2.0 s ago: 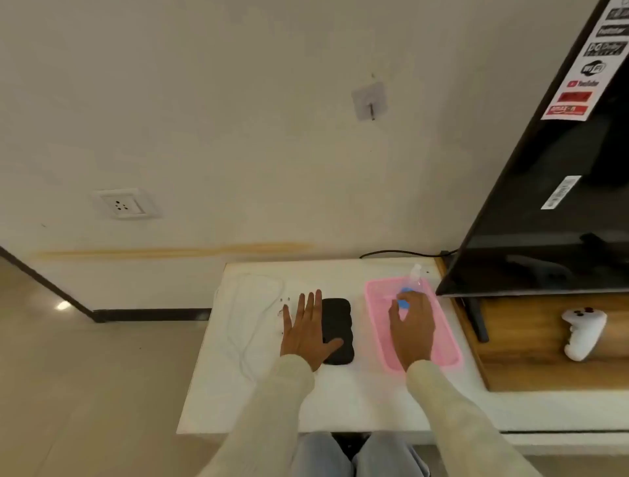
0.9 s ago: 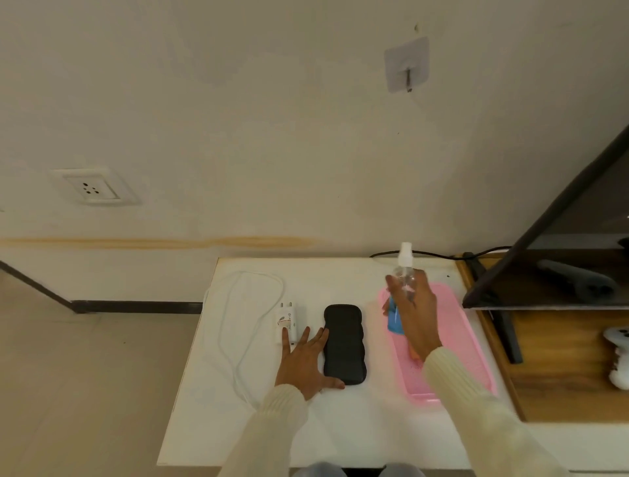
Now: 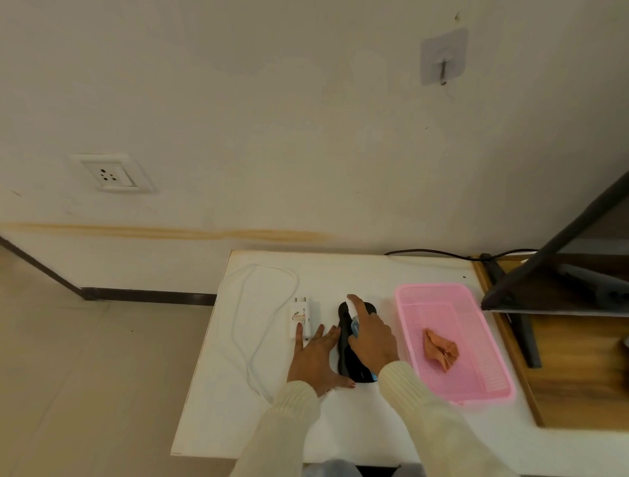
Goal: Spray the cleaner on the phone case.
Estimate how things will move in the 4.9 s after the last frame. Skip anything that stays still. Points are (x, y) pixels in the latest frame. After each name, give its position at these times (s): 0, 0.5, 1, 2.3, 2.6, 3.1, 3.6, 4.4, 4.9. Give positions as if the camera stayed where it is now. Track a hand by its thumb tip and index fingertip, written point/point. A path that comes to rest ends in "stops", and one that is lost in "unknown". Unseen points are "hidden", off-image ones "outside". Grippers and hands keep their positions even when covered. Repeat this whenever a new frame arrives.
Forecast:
small clear spray bottle with blue liquid: (360, 337) (358, 337) (365, 340) (377, 343) (379, 345) (373, 349) (360, 364) (371, 362) (374, 365)
right hand: (353, 331)/(351, 292) (353, 334)/(349, 298) (359, 338)/(355, 296) (373, 340)/(372, 298) (373, 342)/(372, 303) (364, 347)/(362, 303) (351, 363)/(347, 318) (363, 361)/(364, 314) (366, 362)/(369, 317)

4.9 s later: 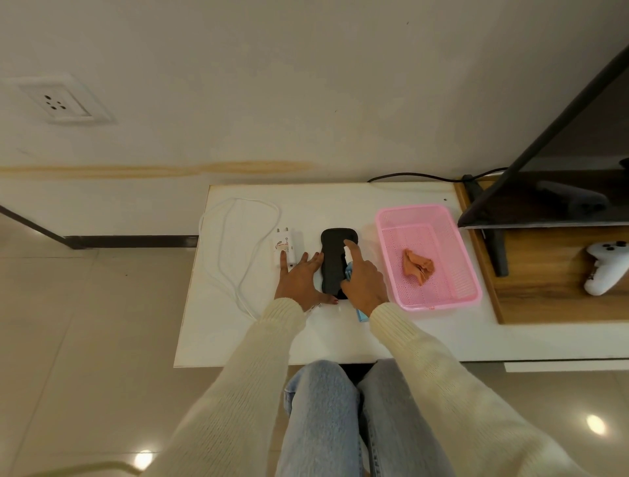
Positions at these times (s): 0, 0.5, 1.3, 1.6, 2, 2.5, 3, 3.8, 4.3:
small clear spray bottle with blue liquid: (354, 281) (361, 284) (342, 302) (343, 304) (348, 305) (354, 307) (363, 306) (364, 308) (371, 286)
right hand: (347, 281)/(349, 239) (352, 281)/(356, 244) (326, 298)/(326, 261) (328, 301)/(326, 265) (337, 301)/(335, 260) (343, 302)/(340, 265) (353, 301)/(355, 259) (353, 304)/(357, 257) (352, 286)/(366, 260)

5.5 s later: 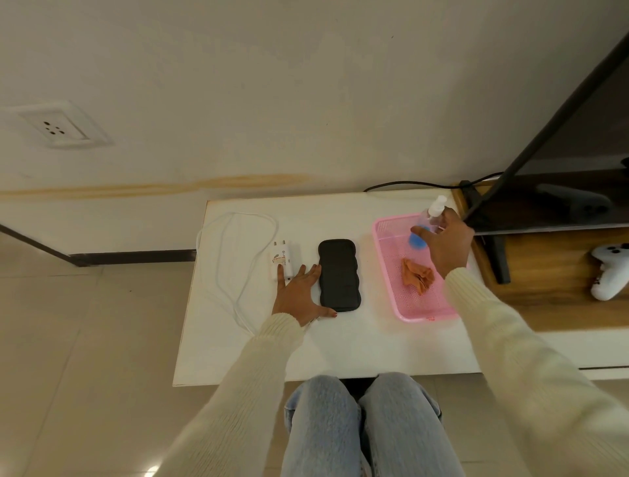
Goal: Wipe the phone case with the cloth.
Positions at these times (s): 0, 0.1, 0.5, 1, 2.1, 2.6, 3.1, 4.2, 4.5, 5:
small orange cloth: (417, 275) (417, 275) (417, 275) (417, 275) (413, 269) (401, 248) (352, 249) (324, 249) (327, 247) (330, 247)
right hand: (413, 226)/(432, 217) (413, 228)/(432, 219) (415, 233)/(432, 225) (433, 247)/(445, 236) (407, 260)/(414, 273) (408, 248)/(401, 239) (358, 248)/(352, 235) (325, 265)/(319, 240) stops

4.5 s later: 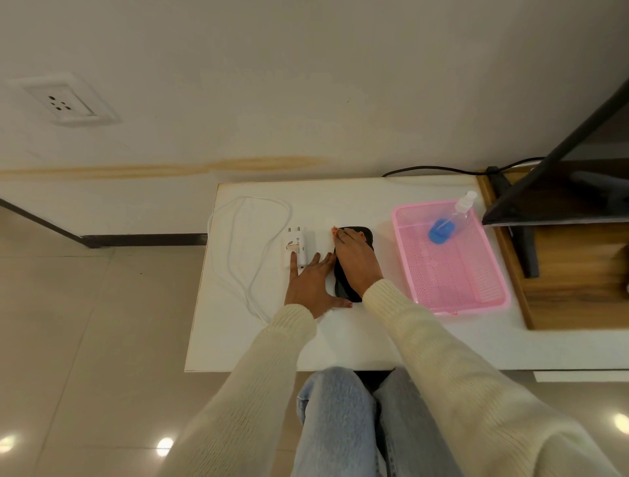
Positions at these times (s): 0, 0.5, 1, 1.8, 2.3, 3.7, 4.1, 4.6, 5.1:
small orange cloth: (344, 235) (346, 235) (345, 234) (354, 233) (351, 235) (363, 233) stops
right hand: (340, 255)/(336, 225) (342, 252)/(337, 225) (343, 252)/(339, 223) (360, 246)/(352, 230) (353, 256)/(348, 230) (361, 248)/(360, 231) (364, 254)/(362, 229) (364, 258)/(364, 235) (366, 260)/(365, 239)

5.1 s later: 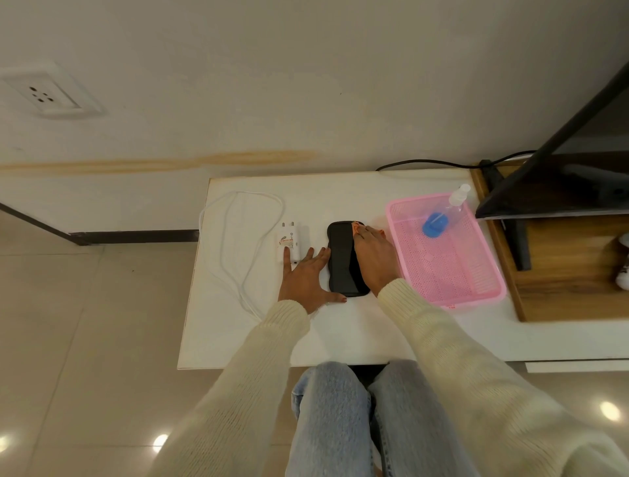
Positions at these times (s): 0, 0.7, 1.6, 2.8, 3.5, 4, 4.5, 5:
small orange cloth: (359, 229) (338, 234) (334, 240) (334, 242) (346, 242) stops
right hand: (360, 254)/(359, 233) (339, 256)/(337, 231) (333, 260)/(333, 246) (330, 265)/(330, 240) (345, 264)/(342, 237) (345, 263)/(342, 236) (346, 267)/(344, 239) (342, 268)/(341, 239)

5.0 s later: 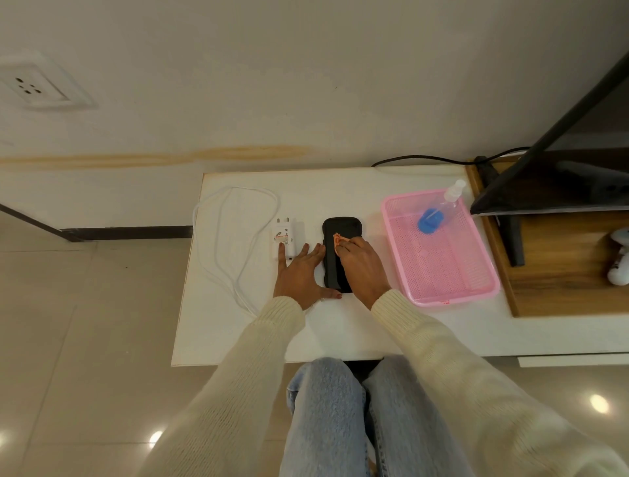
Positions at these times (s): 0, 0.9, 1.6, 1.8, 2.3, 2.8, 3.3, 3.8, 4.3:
small orange cloth: (339, 241) (353, 240) (353, 238) (352, 236) (329, 251) stops
right hand: (338, 264)/(336, 235) (355, 262)/(351, 237) (356, 258)/(352, 235) (354, 258)/(350, 234) (330, 268)/(327, 247) (331, 277)/(328, 255) (331, 275)/(327, 254) (329, 275)/(326, 253) (338, 275)/(333, 251)

